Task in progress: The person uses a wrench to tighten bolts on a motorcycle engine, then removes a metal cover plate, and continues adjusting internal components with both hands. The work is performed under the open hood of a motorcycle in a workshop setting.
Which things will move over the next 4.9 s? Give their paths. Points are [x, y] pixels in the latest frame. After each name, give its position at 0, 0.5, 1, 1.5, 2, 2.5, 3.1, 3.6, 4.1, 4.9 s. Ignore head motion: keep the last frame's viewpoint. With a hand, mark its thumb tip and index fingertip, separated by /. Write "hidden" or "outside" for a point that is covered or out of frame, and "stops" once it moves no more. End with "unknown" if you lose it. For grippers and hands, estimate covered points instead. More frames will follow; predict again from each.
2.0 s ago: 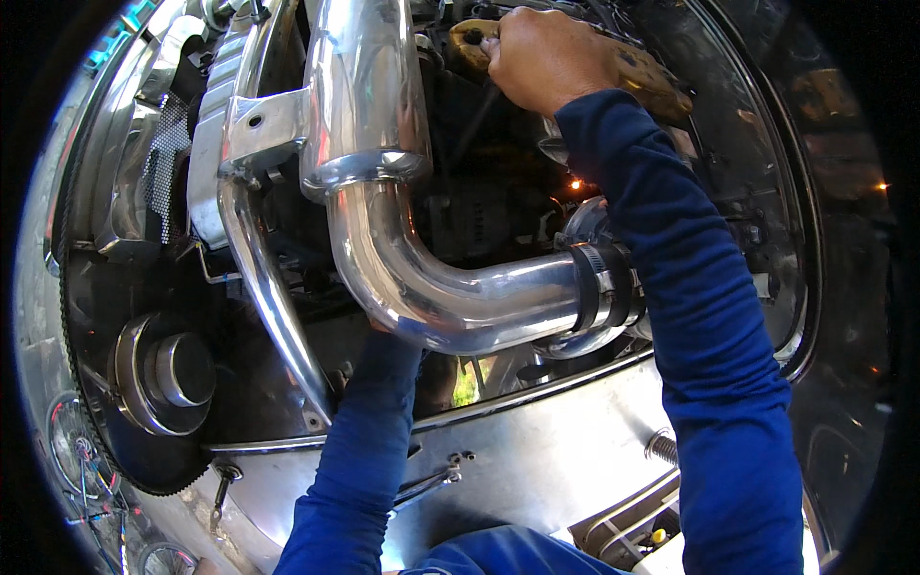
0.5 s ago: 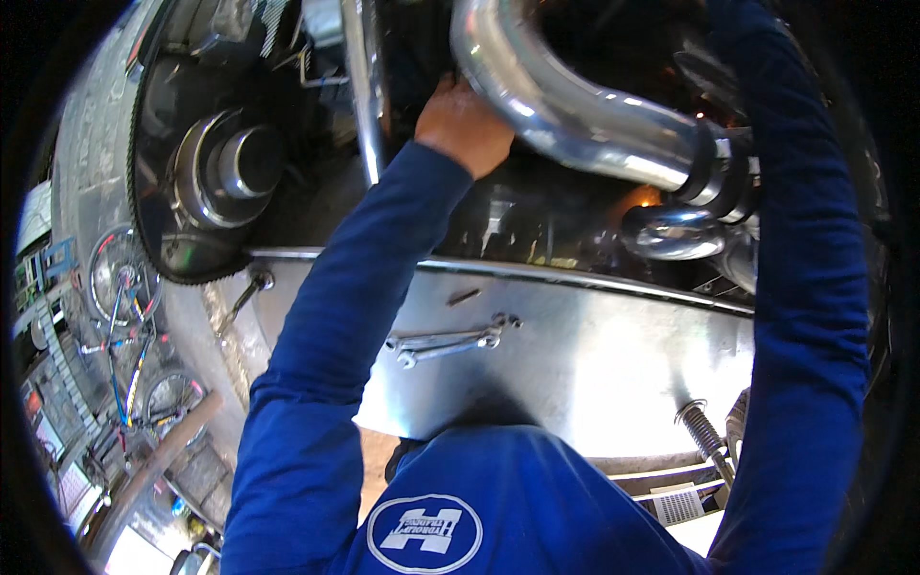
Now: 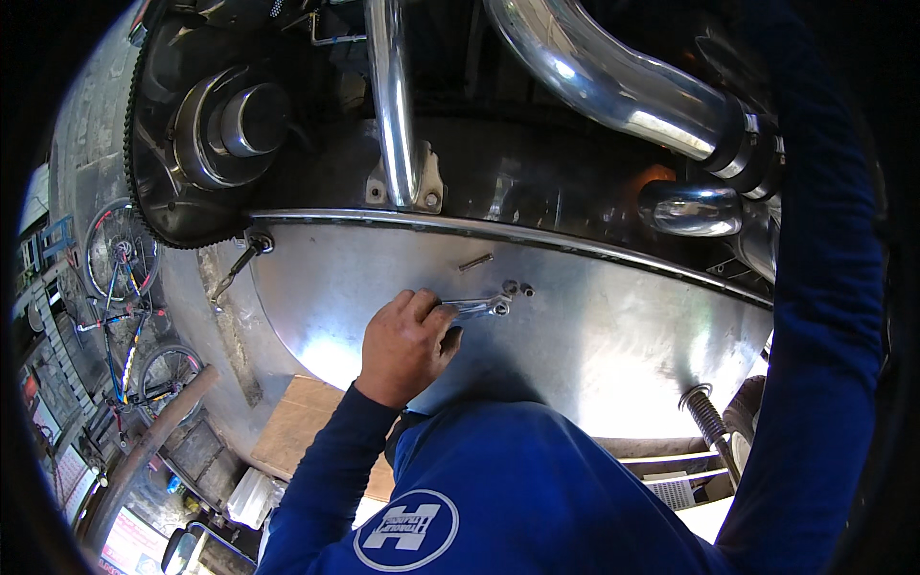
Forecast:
small steel combination wrench: [460, 310] [473, 303] [505, 205] [535, 115] [556, 47] [544, 58] stops
left hand: [454, 331]/[451, 317] [457, 318]/[453, 305] [542, 109]/[541, 84] [542, 41]/[539, 25] [546, 47]/[542, 30] [543, 62]/[538, 43] [539, 20]/[539, 10] [537, 30]/[538, 18] [533, 36]/[535, 23] [537, 39]/[538, 25]

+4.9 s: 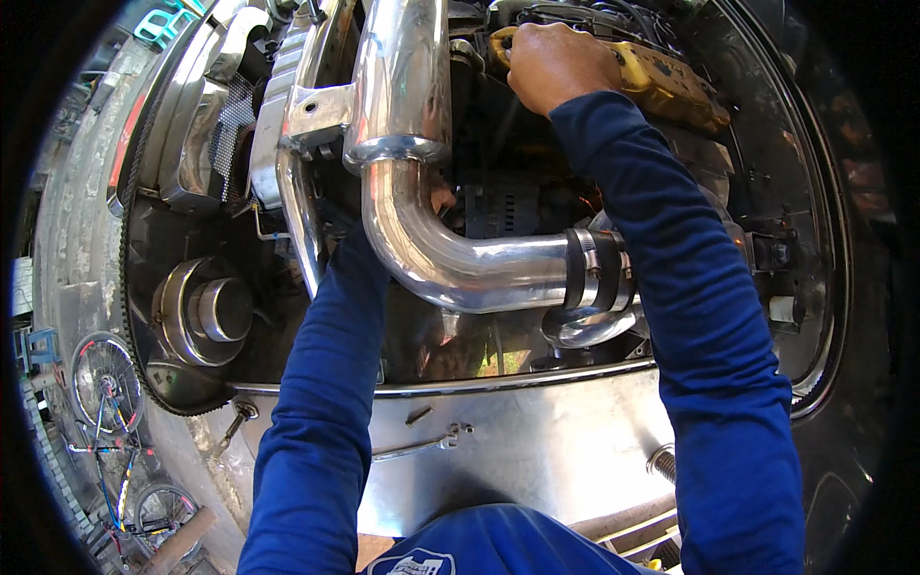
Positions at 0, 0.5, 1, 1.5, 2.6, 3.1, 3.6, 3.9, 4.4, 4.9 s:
left hand: [439, 196]/[439, 178] [455, 220]/[448, 193] [461, 219]/[442, 188] [451, 214]/[439, 184] [456, 208]/[442, 187] [447, 150]/[411, 153] [465, 153]/[426, 158] [447, 154]/[415, 158] [452, 205]/[428, 182] [454, 189]/[451, 189]
right hand: [522, 64]/[534, 49] [526, 52]/[532, 56] [527, 53]/[532, 55] [528, 49]/[532, 47] [534, 39]/[542, 44] [537, 42]/[544, 43] [538, 36]/[546, 36] stops

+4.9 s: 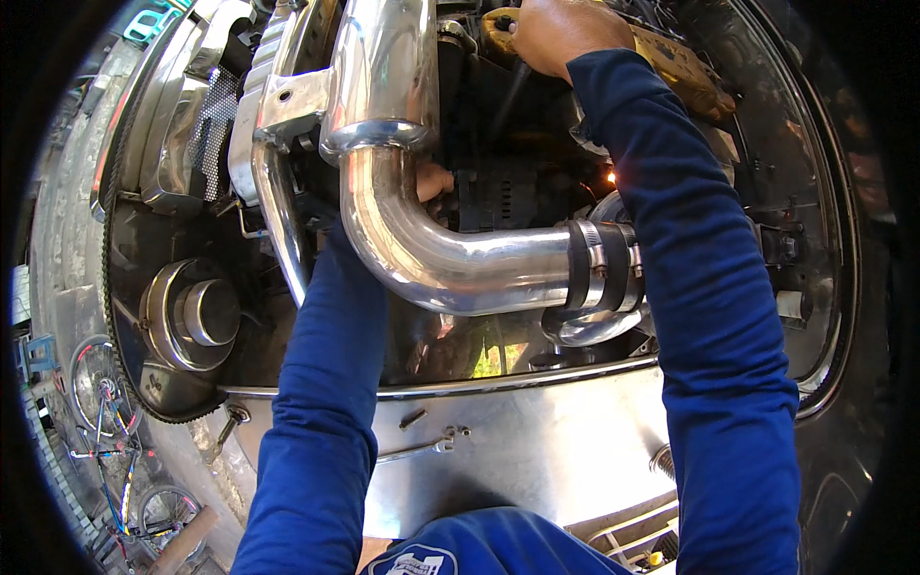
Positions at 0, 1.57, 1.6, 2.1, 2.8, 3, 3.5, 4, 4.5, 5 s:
small steel combination wrench: hidden hidden hidden [432, 188] [438, 182] [458, 180] [460, 177] stops
left hand: [447, 178]/[444, 178] [435, 195]/[439, 176] [435, 195]/[440, 179] [439, 197]/[437, 183] [444, 218]/[432, 189] [484, 212]/[437, 182] [491, 214]/[444, 178] [493, 215]/[447, 184] [490, 208]/[443, 170] [494, 208]/[462, 162]
right hand: [526, 14]/[544, 18] [526, 15]/[539, 18] [525, 15]/[538, 19] [530, 16]/[543, 18] [530, 33]/[543, 21] [534, 34]/[546, 24] [532, 34]/[548, 26] [518, 26]/[542, 22] [489, 46]/[496, 38] [515, 8]/[530, 16]

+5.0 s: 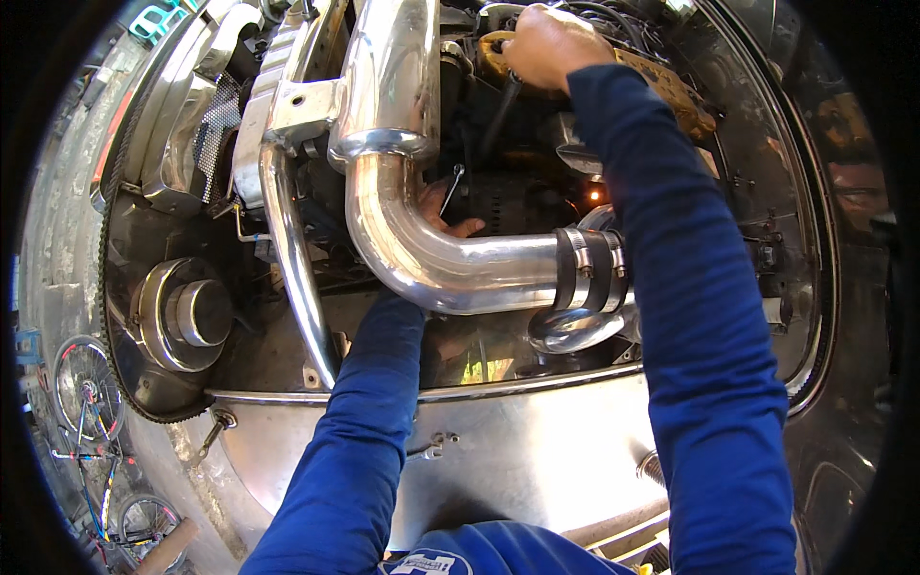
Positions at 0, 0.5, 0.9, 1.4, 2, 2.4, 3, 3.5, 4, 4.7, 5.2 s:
small steel combination wrench: [451, 188] [453, 190] [454, 191] [453, 191] hidden hidden hidden hidden hidden [436, 201] [441, 206]
left hand: [483, 223]/[453, 178] [484, 223]/[452, 179] [485, 224]/[455, 179] [483, 222]/[454, 181] [439, 167]/[408, 164] [433, 160]/[415, 160] [417, 151]/[403, 162] [423, 195]/[412, 185] [423, 212]/[423, 195] [427, 205]/[424, 187] [442, 210]/[429, 190]
right hand: [514, 32]/[526, 40] [510, 52]/[529, 48] [515, 56]/[535, 48] [516, 58]/[533, 53] [514, 54]/[524, 53] [506, 44]/[520, 54] [514, 50]/[527, 57] [518, 52]/[528, 57] [515, 50]/[524, 54] stops

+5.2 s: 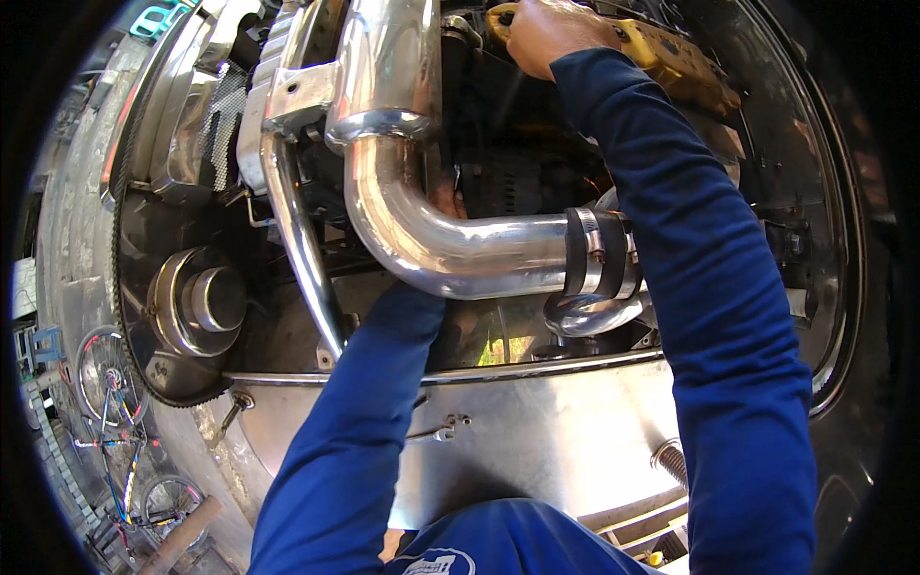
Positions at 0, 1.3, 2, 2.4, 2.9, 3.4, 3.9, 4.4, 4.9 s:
left hand: [458, 187]/[444, 167] [456, 189]/[446, 168] [471, 191]/[444, 173] [498, 212]/[437, 172] [494, 209]/[437, 164] [485, 214]/[452, 173] [462, 199]/[460, 161] [484, 195]/[453, 157] [499, 198]/[462, 159]

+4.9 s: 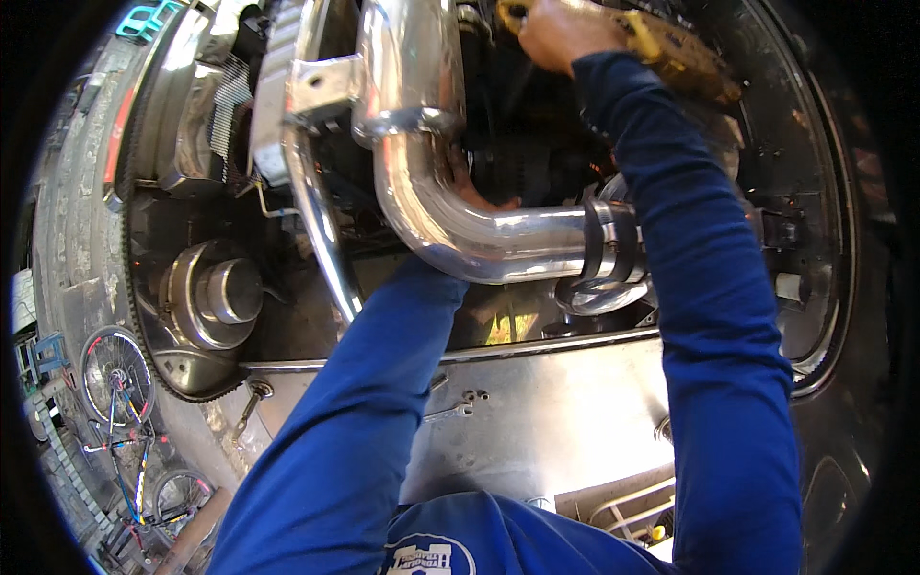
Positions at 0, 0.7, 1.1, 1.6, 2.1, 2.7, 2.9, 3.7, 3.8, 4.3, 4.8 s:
left hand: [508, 183]/[471, 145] [505, 185]/[470, 149] [502, 182]/[469, 146] [492, 184]/[460, 150] [470, 190]/[447, 159] [489, 182]/[476, 159] [490, 183]/[478, 161] [487, 184]/[477, 168] [486, 187]/[476, 171] [488, 180]/[479, 168] [480, 169]/[473, 161]
right hand: [530, 16]/[534, 21] [530, 21]/[546, 16] [529, 31]/[542, 18] [531, 21]/[535, 18] [527, 10]/[520, 11] [532, 23]/[544, 15] [535, 24]/[552, 17] [529, 22]/[554, 14] [529, 21]/[554, 14] [526, 34]/[544, 30] [530, 13]/[555, 5]

